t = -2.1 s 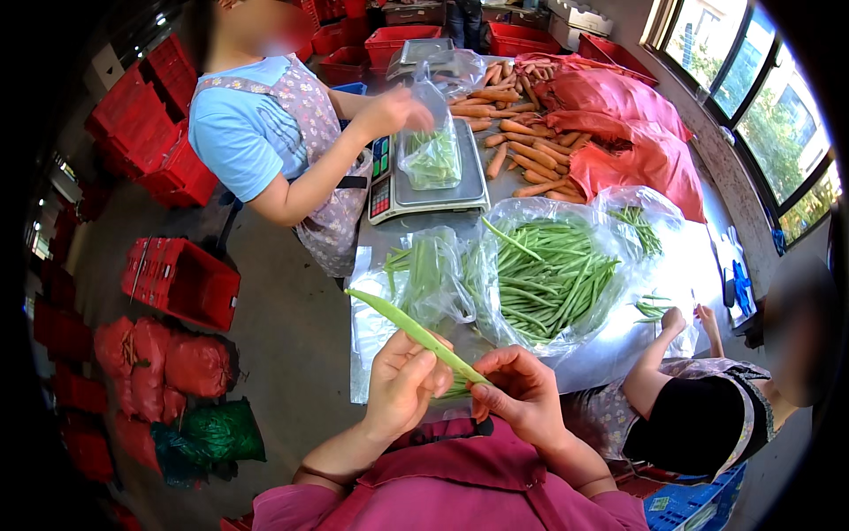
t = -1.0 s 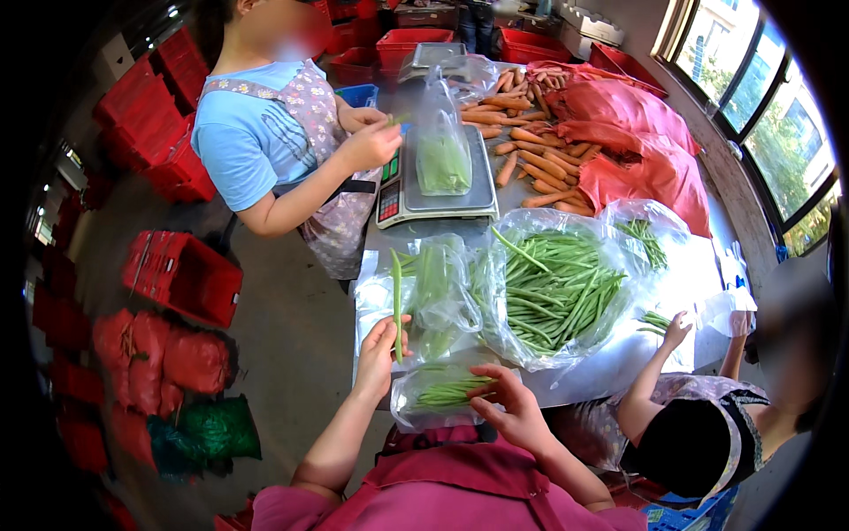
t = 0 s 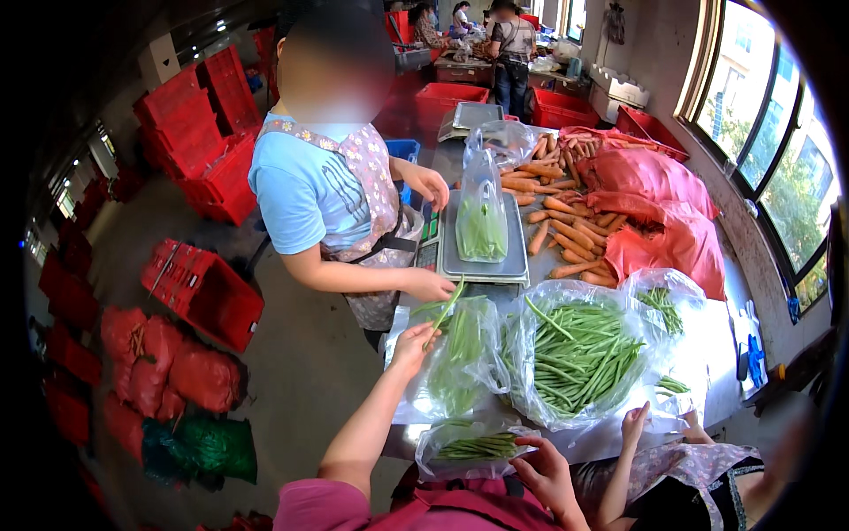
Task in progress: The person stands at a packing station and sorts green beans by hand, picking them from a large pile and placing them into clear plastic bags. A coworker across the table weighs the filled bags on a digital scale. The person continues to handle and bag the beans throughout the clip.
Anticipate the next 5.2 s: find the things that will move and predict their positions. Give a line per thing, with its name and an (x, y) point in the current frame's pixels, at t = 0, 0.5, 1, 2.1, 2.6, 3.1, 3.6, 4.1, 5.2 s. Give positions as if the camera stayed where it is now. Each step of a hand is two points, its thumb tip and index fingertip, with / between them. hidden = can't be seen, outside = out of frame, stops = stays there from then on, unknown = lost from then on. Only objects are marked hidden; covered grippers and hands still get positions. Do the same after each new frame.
handful of green beans: hidden hidden hidden (554, 371) (572, 337) (612, 329) (578, 361) (464, 439) hidden
left hand: (431, 330)/(435, 323) (433, 318)/(433, 312) (447, 433)/(432, 388) (438, 446)/(442, 423) (434, 446)/(440, 426) (435, 444)/(442, 425) (422, 425)/(426, 401) (391, 425)/(410, 403) (411, 425)/(434, 414)
right hand: (513, 461)/(519, 443) (517, 466)/(521, 448) (546, 393)/(557, 345) (559, 382)/(559, 368) (588, 365)/(589, 348) (607, 344)/(596, 329) (561, 400)/(551, 369) (486, 444)/(481, 422) (566, 399)/(561, 386)

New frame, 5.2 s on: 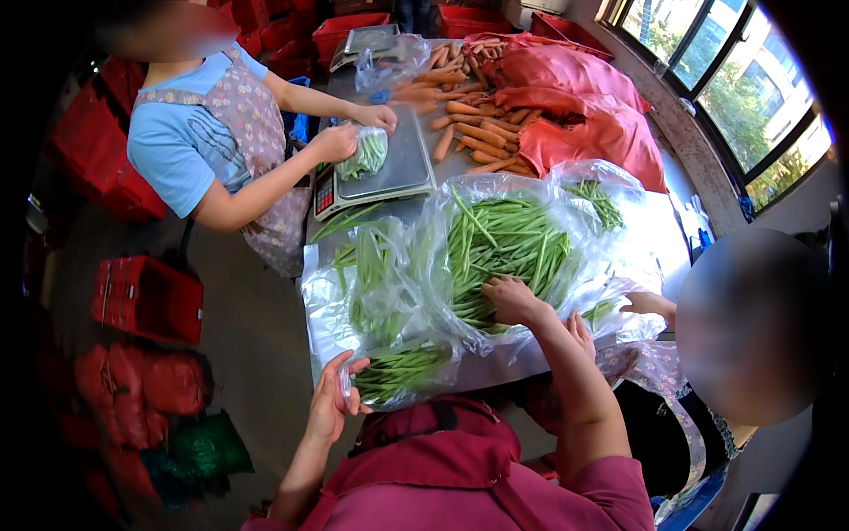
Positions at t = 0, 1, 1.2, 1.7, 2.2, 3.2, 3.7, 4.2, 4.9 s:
clear plastic bag of green beans: (401, 373) (399, 375) (391, 375) (404, 379) (360, 359) (499, 166) stops
handful of green beans: (494, 300) (441, 278) (379, 377) hidden hidden hidden hidden hidden hidden
empty clear plastic bag: hidden hidden hidden hidden hidden hidden (344, 335) (374, 337) (452, 344)
left hand: (323, 371)/(349, 352) (320, 365)/(345, 348) (307, 364)/(330, 343) (294, 376)/(322, 350) (235, 222)/(350, 173) (429, 195)/(425, 177) (343, 335)/(337, 330) (360, 324)/(353, 328) (405, 357)/(417, 350)
right hand: (500, 309)/(490, 295) (432, 324)/(414, 304) (400, 378)/(389, 365) (451, 389)/(432, 346) (466, 376)/(470, 348) (484, 401)/(485, 383) (436, 403)/(425, 386) (411, 388)/(395, 383) (478, 347)/(460, 336)

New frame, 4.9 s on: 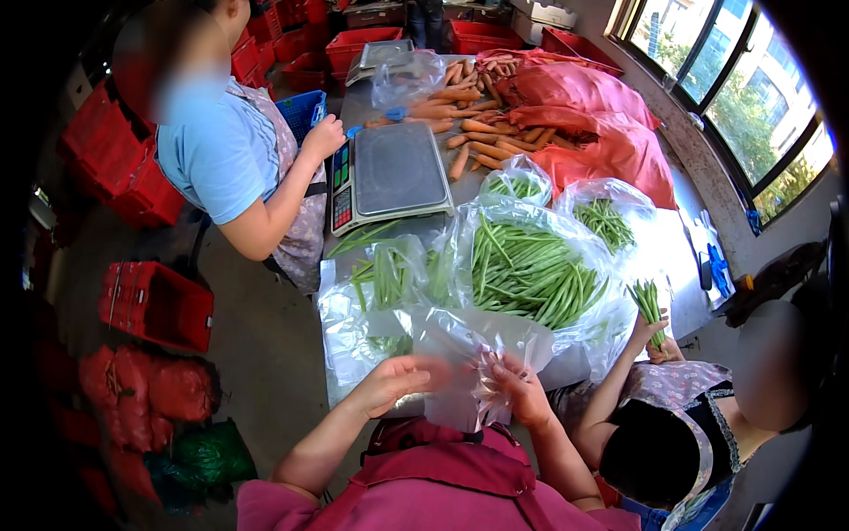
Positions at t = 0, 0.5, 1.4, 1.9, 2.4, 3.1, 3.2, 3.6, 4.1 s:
empty clear plastic bag: (471, 361) (458, 376) (418, 372) (401, 377) (432, 372) (473, 368) (476, 359) (464, 387) (407, 380)
left hand: (425, 374)/(436, 367) (434, 383)/(432, 372) (336, 369)/(332, 366) (344, 367)/(354, 353) (475, 376)/(462, 364) (490, 342)/(487, 344) (487, 339)/(484, 344) (476, 361)/(473, 366) (358, 373)/(381, 360)
right hand: (497, 365)/(479, 354) (478, 381)/(490, 375) (471, 382)/(483, 359) (525, 359)/(522, 345) (504, 377)/(505, 327) (488, 365)/(499, 320) (488, 362)/(497, 316) (486, 350)/(493, 315) (490, 361)/(495, 322)

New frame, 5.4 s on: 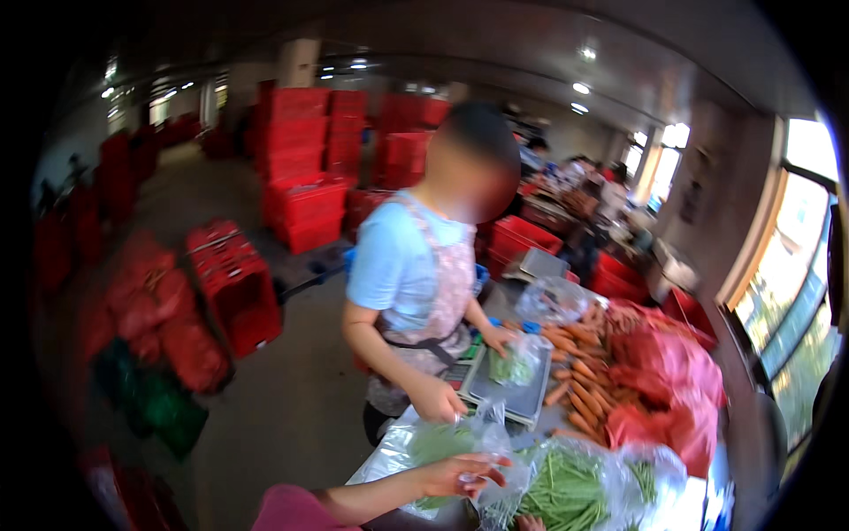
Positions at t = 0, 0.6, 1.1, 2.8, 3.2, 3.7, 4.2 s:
empty clear plastic bag: (497, 491) (483, 490) (486, 493) (490, 500) (489, 510) stops
left hand: (484, 463)/(504, 462) (476, 459)/(495, 458) (481, 463)/(501, 463) (488, 473)/(505, 473) (480, 472)/(500, 474) (476, 474)/(495, 476) (459, 470)/(481, 473)

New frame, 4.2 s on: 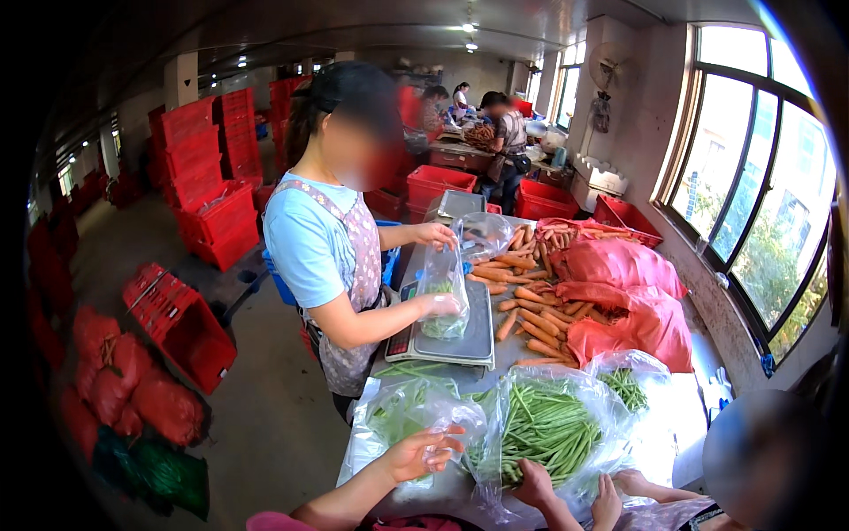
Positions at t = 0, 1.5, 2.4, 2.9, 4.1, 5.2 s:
empty clear plastic bag: (478, 467) (474, 441) (441, 455) (434, 463) (432, 458) (433, 466)
large bunch of green beans: hidden (523, 468) (482, 490) (478, 496) (479, 492) (498, 479)
left hand: (439, 436)/(462, 432) (524, 472)/(525, 447) (471, 488)/(479, 497) (468, 513)/(460, 473) (464, 493)/(472, 469) (481, 516)/(502, 503)
right hand: (506, 488)/(515, 467) (542, 442)/(526, 443) (505, 470)/(476, 464) (484, 507)/(462, 490) (493, 491)/(468, 488) (506, 473)/(478, 469)

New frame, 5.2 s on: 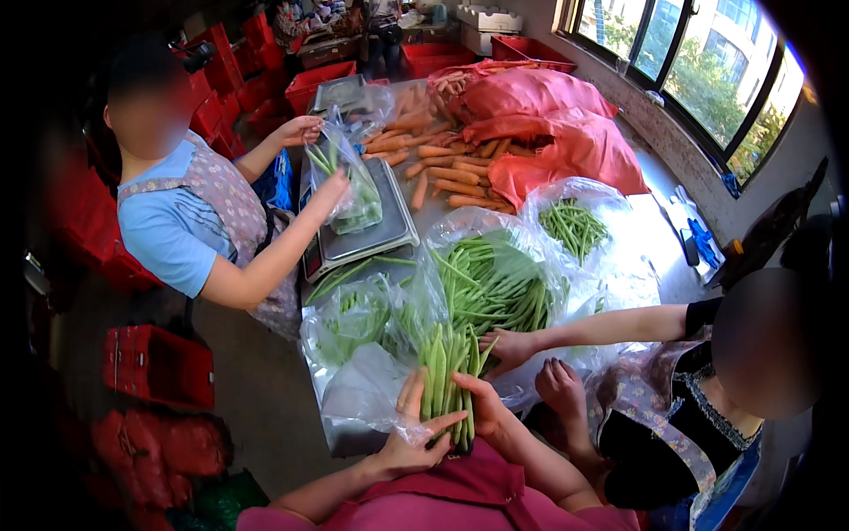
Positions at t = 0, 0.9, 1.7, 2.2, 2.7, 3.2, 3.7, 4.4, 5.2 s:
empty clear plastic bag: (370, 394) (377, 400) (375, 403) (380, 397) (388, 397) (395, 399) (392, 393) (403, 375) (401, 381)
large bunch of green beans: (450, 382) (455, 375) (452, 382) (455, 383) (467, 386) (455, 418) (449, 412) (449, 417) (450, 421)
left hand: (449, 432)/(463, 412) (435, 424)/(425, 414) (429, 419)/(428, 402) (439, 427)/(423, 409) (441, 418)/(430, 402) (413, 393)/(410, 380) (433, 411)/(414, 378) (407, 394)/(424, 339) (419, 386)/(448, 362)
right hand: (457, 372)/(427, 375) (456, 376)/(431, 366) (462, 374)/(434, 359) (459, 385)/(432, 366) (478, 373)/(445, 354) (467, 415)/(430, 406) (453, 433)/(430, 407) (463, 447)/(418, 414) (458, 445)/(415, 419)

